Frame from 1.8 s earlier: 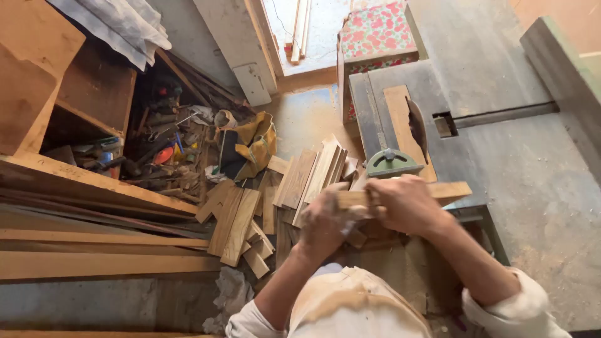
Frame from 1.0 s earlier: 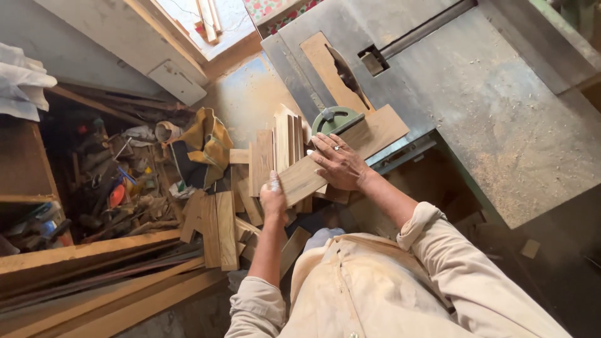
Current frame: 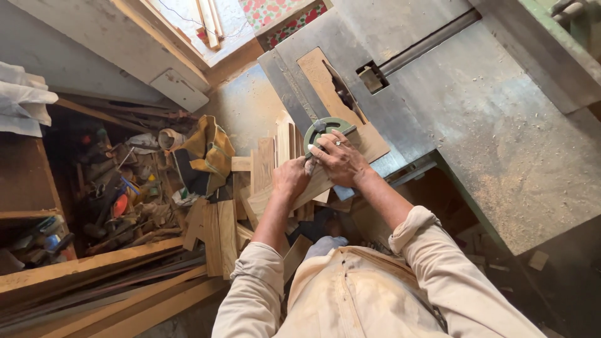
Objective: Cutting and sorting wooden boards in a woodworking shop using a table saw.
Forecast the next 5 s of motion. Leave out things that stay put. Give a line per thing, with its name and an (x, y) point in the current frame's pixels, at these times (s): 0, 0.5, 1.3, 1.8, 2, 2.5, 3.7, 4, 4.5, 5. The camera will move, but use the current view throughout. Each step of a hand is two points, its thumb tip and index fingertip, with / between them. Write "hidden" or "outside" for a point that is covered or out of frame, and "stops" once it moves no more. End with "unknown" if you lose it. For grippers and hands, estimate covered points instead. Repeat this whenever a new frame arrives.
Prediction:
green miter gauge: (328, 134) (327, 131) (327, 129) (326, 127) (326, 126) (325, 126) (325, 120) (325, 118) stops
light brown wooden board: (319, 174) (318, 170) (318, 168) (318, 166) (318, 164) (317, 163) (317, 158) (317, 156) stops
left hand: (314, 160)/(307, 163) (313, 157)/(305, 162) (313, 154)/(304, 161) (312, 154)/(303, 161) (313, 153)/(305, 159) (313, 151)/(304, 158) (313, 146)/(301, 154) (313, 143)/(302, 150) stops
right hand: (320, 160)/(310, 146) (324, 158)/(310, 144) (323, 155)/(310, 143) (324, 153)/(309, 140) (325, 155)/(309, 141) (326, 153)/(309, 140) (323, 145)/(308, 134) (322, 143)/(309, 131) (324, 141)/(308, 130) (324, 139)/(308, 126)

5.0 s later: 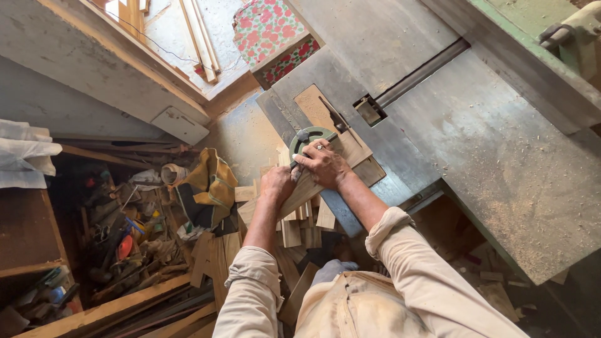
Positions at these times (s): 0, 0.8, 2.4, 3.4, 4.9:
green miter gauge: (311, 143) (304, 138) (325, 184) stops
light brown wooden board: (305, 180) (306, 171) (486, 91) hidden (269, 183)
brown wooden board with striped grain: (217, 272) (217, 272) (217, 272) (217, 272) (206, 259)
left hand: (300, 167)/(291, 175) (292, 166)/(287, 170) (335, 330)/(333, 330) outside (194, 280)/(185, 288)
right hand: (312, 166)/(295, 156) (303, 164)/(288, 154) (552, 73)/(534, 70) unknown

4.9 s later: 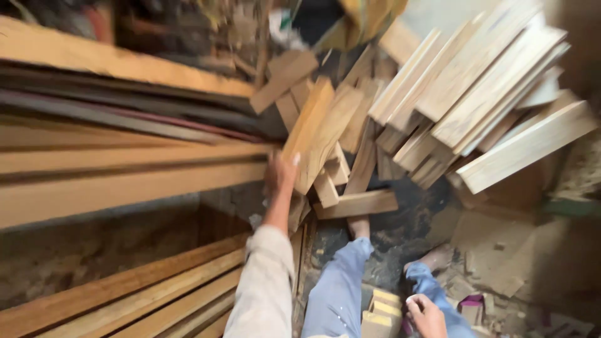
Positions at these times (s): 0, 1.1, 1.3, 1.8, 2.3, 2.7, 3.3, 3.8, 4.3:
brown wooden board with striped grain: (306, 124) outside outside outside outside outside outside outside outside
left hand: (298, 156)/(281, 153) outside/(535, 281) outside/(542, 278) outside outside outside outside outside outside
right hand: (408, 298)/(408, 300) outside outside outside outside outside outside outside outside

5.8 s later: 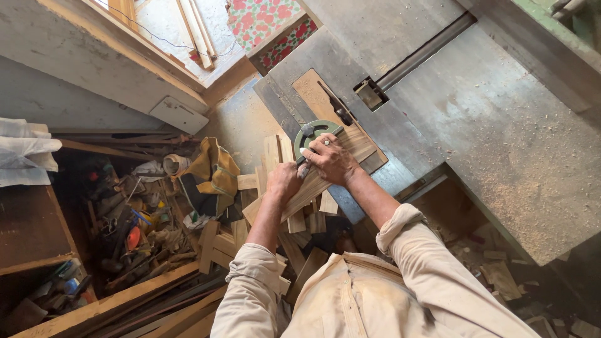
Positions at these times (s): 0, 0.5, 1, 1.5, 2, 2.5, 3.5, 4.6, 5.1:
green miter gauge: (316, 136) (315, 134) (315, 131) (314, 131) (313, 127) (311, 126) (311, 164) (324, 161) (325, 158)
brown wooden board with striped grain: (310, 175) (308, 172) (307, 169) (307, 170) (305, 166) (304, 166) (319, 211) (321, 200) (321, 197)
left hand: (307, 165)/(297, 173) (306, 162)/(295, 171) (304, 159)/(295, 168) (305, 160)/(294, 169) (302, 156)/(292, 166) (301, 154)/(293, 163) (313, 224)/(318, 214) (318, 188)/(305, 196) (314, 186)/(306, 194)
right hand: (314, 161)/(302, 150) (314, 158)/(301, 147) (313, 154)/(300, 143) (316, 155)/(301, 144) (312, 151)/(298, 141) (311, 151)/(297, 139) (321, 235)/(300, 208) (320, 185)/(316, 170) (320, 179)/(318, 169)

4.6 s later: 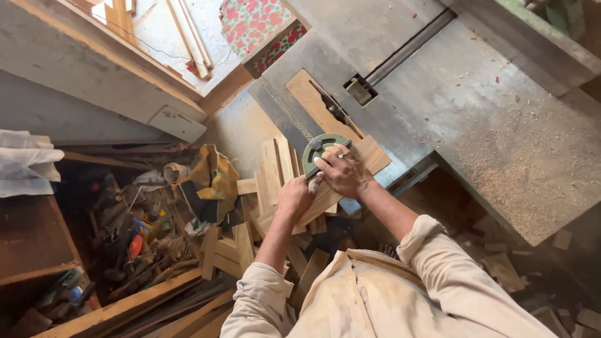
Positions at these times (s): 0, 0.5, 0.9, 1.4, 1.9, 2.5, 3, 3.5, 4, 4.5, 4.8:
green miter gauge: (324, 151) (325, 148) (324, 147) (323, 146) (322, 143) (327, 148) (323, 145) (321, 142) (322, 139) stops
brown wooden board with striped grain: (324, 190) (324, 186) (323, 184) (321, 182) (321, 180) (325, 186) (322, 183) (321, 179) (320, 176) (319, 174) (317, 172)
left hand: (320, 178)/(308, 187) (316, 177)/(309, 186) (315, 175)/(309, 183) (314, 173)/(309, 180) (313, 171)/(308, 178) (319, 177)/(311, 186) (315, 173)/(308, 183) (314, 169)/(308, 179) (312, 168)/(305, 177) (310, 165)/(305, 173) (309, 164)/(303, 172)
right hand: (322, 175)/(317, 160) (321, 169)/(319, 159) (321, 167)/(318, 158) (319, 166)/(316, 157) (319, 163)/(315, 155) (322, 169)/(320, 159) (320, 164)/(316, 156) (318, 161)/(315, 154) (316, 158)/(315, 151) (315, 155)/(313, 149) (314, 153)/(312, 147)

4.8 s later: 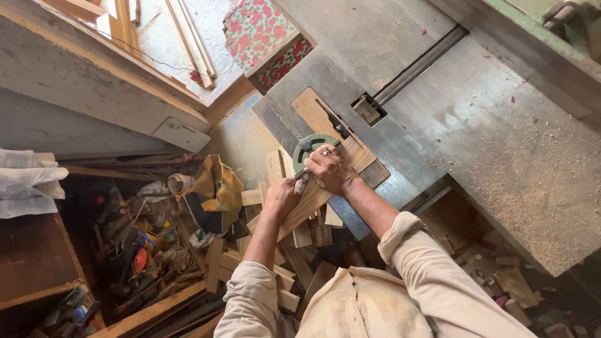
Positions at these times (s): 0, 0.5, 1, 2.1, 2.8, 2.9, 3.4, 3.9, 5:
green miter gauge: (315, 151) (314, 148) (312, 146) (322, 177) stops
brown wooden board with striped grain: (312, 188) (312, 185) (310, 182) (331, 255) (309, 285) (304, 251) (254, 209) stops
pale yellowish wooden board: (244, 249) (244, 249) (244, 249) (244, 249) (244, 249) (244, 249) (220, 279) (233, 303) (339, 241)
left hand: (304, 179)/(299, 186) (304, 175)/(298, 183) (302, 171)/(297, 180) (283, 287)/(290, 298) outside outside (239, 308)/(210, 315) (241, 314)/(239, 324) (316, 290)/(296, 258)
right hand: (309, 169)/(307, 163) (313, 166)/(306, 159) (308, 163)/(303, 156) (342, 297)/(340, 280) (284, 301)/(289, 304) (280, 274)/(285, 275) (348, 326)/(351, 330) (327, 318)/(330, 320) (341, 269)/(340, 262)

